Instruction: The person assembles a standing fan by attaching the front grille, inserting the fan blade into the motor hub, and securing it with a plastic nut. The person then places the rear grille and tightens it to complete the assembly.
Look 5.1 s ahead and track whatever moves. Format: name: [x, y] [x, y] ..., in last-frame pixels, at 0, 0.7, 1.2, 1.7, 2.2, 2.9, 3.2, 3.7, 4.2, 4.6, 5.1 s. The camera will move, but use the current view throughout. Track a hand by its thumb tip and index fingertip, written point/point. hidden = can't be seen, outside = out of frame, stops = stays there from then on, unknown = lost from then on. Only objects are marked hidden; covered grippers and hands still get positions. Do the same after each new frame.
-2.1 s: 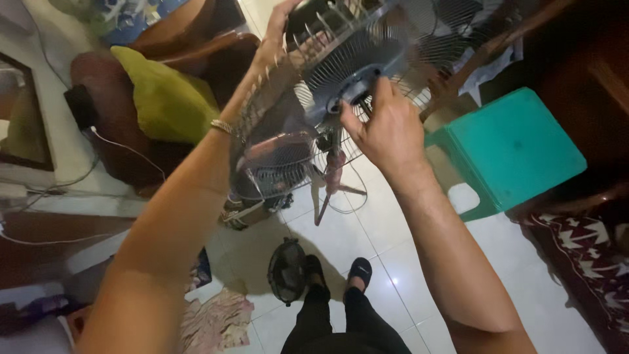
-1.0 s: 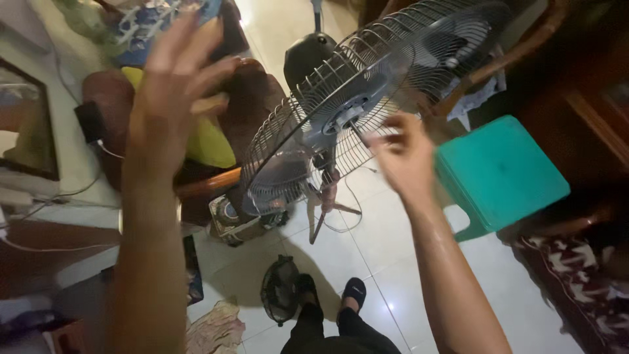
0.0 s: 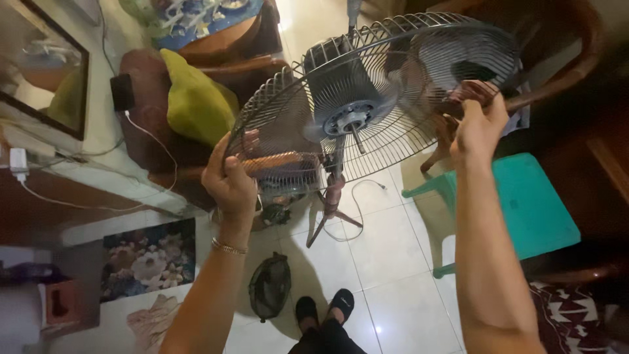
standing fan with wire grille: [352, 108] [354, 113] [348, 114] [348, 110] [332, 104] [318, 108] [331, 111] [206, 345] stops
black three-blade fan propeller: [472, 77] [472, 77] [472, 77] [472, 77] [472, 77] [472, 77] [472, 77] [472, 77] [472, 77] [472, 77] [448, 137]
white plastic blade nut: [464, 91] [464, 91] [464, 91] [464, 91] [464, 91] [464, 91] [464, 91] [464, 91] [464, 91] [464, 91] [456, 148]
left hand: [231, 155]/[232, 133] [233, 142]/[227, 113] [230, 144]/[218, 111] [232, 149]/[232, 130] [246, 137]/[243, 120] [236, 147]/[242, 128] [239, 151]/[237, 128] [313, 271]/[303, 254] [377, 224]/[369, 210] [356, 211]/[338, 203] [385, 175]/[380, 167]
right hand: [466, 97]/[472, 82] [472, 124]/[478, 106] [471, 129]/[493, 99] [348, 152]/[374, 131] [338, 119]/[363, 111] [335, 120]/[359, 117] [332, 123]/[361, 111] [364, 227]/[364, 224] [383, 230]/[391, 214] [407, 217]/[414, 205] [441, 142]/[456, 126]

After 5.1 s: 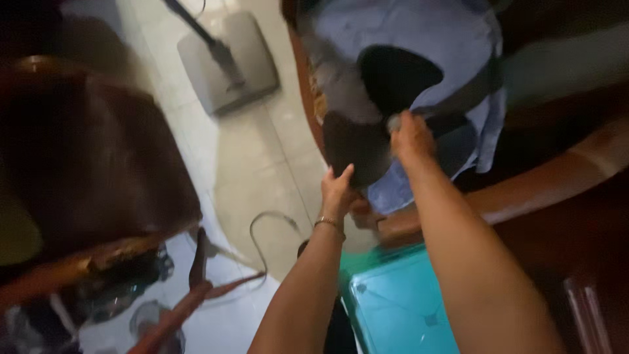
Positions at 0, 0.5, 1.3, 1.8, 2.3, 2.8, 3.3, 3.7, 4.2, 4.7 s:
standing fan with wire grille: [197, 295] [197, 295] [197, 295] [197, 295] [317, 103] [299, 113] [294, 98] [305, 92] [321, 104] [316, 106]
black three-blade fan propeller: [393, 122] [371, 115] [460, 241] [473, 266] [386, 207] [340, 162] [321, 139] [324, 129] [329, 132] [332, 131]
white plastic blade nut: [395, 124] [442, 134] [526, 278] [500, 300] [413, 234] [347, 187] [313, 156] [319, 143] [331, 146] [343, 147]
left hand: [351, 165]/[347, 160] [322, 174]/[311, 167] [379, 257]/[374, 243] [357, 264]/[366, 247] [250, 85]/[210, 38] [275, 88]/[258, 39] [271, 63]/[273, 38] [278, 64]/[279, 36] [295, 80]/[297, 55] [269, 40]/[278, 37]
right hand: [393, 132]/[402, 117] [433, 132]/[435, 128] [476, 251]/[500, 231] [439, 268]/[468, 243] [356, 202]/[389, 176] [335, 174]/[363, 149] [330, 162]/[359, 141] [327, 159]/[364, 142] [326, 157]/[358, 132] [321, 162]/[355, 141]

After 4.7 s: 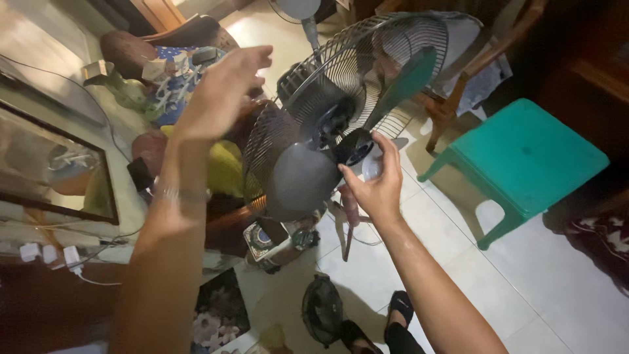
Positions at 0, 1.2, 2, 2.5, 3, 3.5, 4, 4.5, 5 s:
standing fan with wire grille: [324, 108] [338, 106] [333, 107] [347, 103] [340, 106] [345, 103] [347, 106] [360, 111] [371, 114]
black three-blade fan propeller: [353, 147] [348, 123] [351, 121] [360, 122] [351, 127] [354, 119] [355, 122] [367, 120] [383, 130]
white plastic blade nut: [371, 167] [360, 147] [357, 148] [368, 148] [365, 150] [361, 143] [364, 146] [428, 142] [409, 153]
left hand: [258, 60]/[267, 48] [293, 77]/[304, 77] [316, 89]/[308, 77] [317, 70]/[311, 61] [297, 97]/[299, 89] [319, 85]/[324, 77] [316, 77]/[324, 70] [326, 74]/[333, 63] [338, 71]/[340, 55]
right hand: [343, 167]/[375, 136] [336, 151]/[369, 113] [339, 147]/[372, 108] [345, 146]/[383, 106] [336, 154]/[373, 112] [339, 140]/[374, 105] [344, 144]/[375, 105] [417, 139]/[428, 128] [382, 155]/[411, 128]

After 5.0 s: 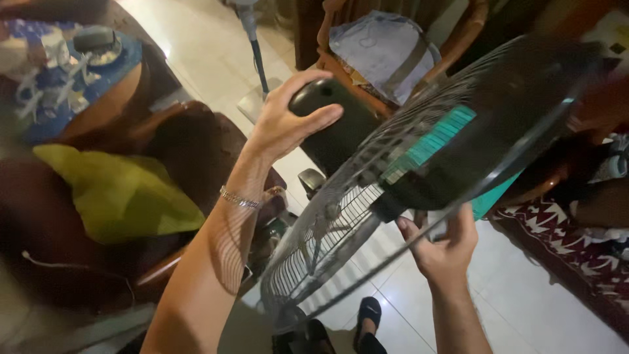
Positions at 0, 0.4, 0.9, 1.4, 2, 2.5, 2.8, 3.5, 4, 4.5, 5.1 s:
standing fan with wire grille: [378, 167] [381, 167] [362, 157] [331, 156] [459, 202] [474, 197] [465, 209] [459, 206] [469, 205] [468, 208] [458, 208]
black three-blade fan propeller: [403, 197] [427, 186] [411, 181] [370, 211] [408, 198] stops
white plastic blade nut: [437, 226] [426, 225] [422, 214] [395, 238] [444, 224] [438, 224] [435, 222] [419, 221] [419, 206] [416, 207] [427, 217]
left hand: [339, 114]/[333, 83] [349, 119]/[336, 84] [338, 107]/[333, 79] [290, 124]/[293, 103] [377, 328]/[337, 148] [349, 249]/[339, 181] [388, 288]/[356, 209] [379, 284]/[352, 211] [381, 283]/[359, 217] [381, 289]/[358, 224] [375, 290]/[343, 224]
right hand: [399, 225]/[436, 191] [389, 224]/[411, 204] [396, 210]/[423, 182] [349, 237]/[397, 195] [426, 231]/[448, 200] [416, 235]/[457, 202] [418, 235]/[459, 194] [411, 238]/[433, 212] [415, 223]/[433, 201] [409, 225]/[429, 198] [421, 234]/[440, 213]

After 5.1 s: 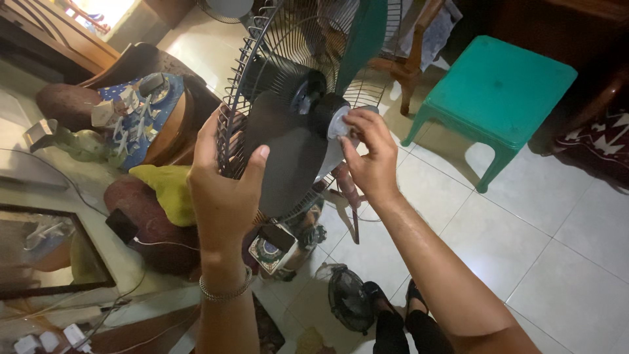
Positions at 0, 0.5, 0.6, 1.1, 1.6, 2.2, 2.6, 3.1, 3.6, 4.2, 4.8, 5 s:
standing fan with wire grille: [295, 88] [294, 89] [293, 88] [294, 87] [293, 85] [298, 94] [312, 84] [291, 106] [273, 103] [269, 100] stops
black three-blade fan propeller: [327, 116] [327, 116] [327, 116] [327, 116] [327, 116] [327, 116] [327, 116] [327, 116] [327, 116] [327, 116] [306, 106] [309, 103]
white plastic blade nut: [339, 123] [338, 124] [340, 122] [339, 120] [340, 117] [343, 125] [347, 114] [345, 122] [328, 112] [326, 105] [319, 111] [319, 104]
left hand: [259, 148]/[225, 110] [258, 149]/[225, 109] [259, 148]/[226, 109] [258, 151]/[225, 109] [259, 148]/[224, 106] [262, 136]/[230, 93] [274, 117]/[249, 72] [271, 123]/[237, 75] [247, 125]/[217, 100] [240, 102]/[201, 103] [304, 91]/[283, 83] [305, 88]/[284, 80]
right hand: [341, 137]/[346, 117] [344, 121]/[347, 137] [341, 125]/[349, 131] [339, 137]/[340, 119] [339, 138]/[348, 114] [342, 140]/[354, 116] [353, 132]/[361, 111] [345, 132]/[355, 113] [327, 118]/[342, 104] [326, 109]/[339, 109] [321, 126]/[326, 109] [318, 115]/[326, 103]

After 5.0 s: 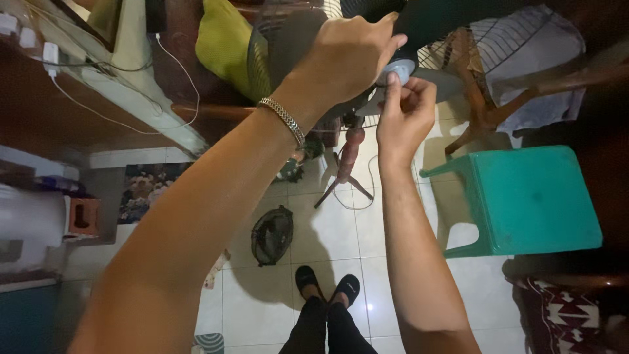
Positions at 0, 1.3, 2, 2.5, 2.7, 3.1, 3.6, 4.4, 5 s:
left hand: [403, 41]/[394, 15] [389, 49]/[377, 42] [387, 52]/[367, 48] [385, 49]/[365, 54] [385, 48]/[369, 48] [384, 47]/[373, 41] [384, 47]/[370, 51] [387, 51]/[370, 59] [385, 47]/[373, 50]
right hand: [387, 81]/[404, 78] [388, 79]/[406, 78] [383, 80]/[392, 92] [393, 75]/[381, 93] [403, 68]/[373, 92] [386, 74]/[394, 95] [388, 74]/[391, 93] [385, 80]/[402, 90] [389, 76]/[390, 94]

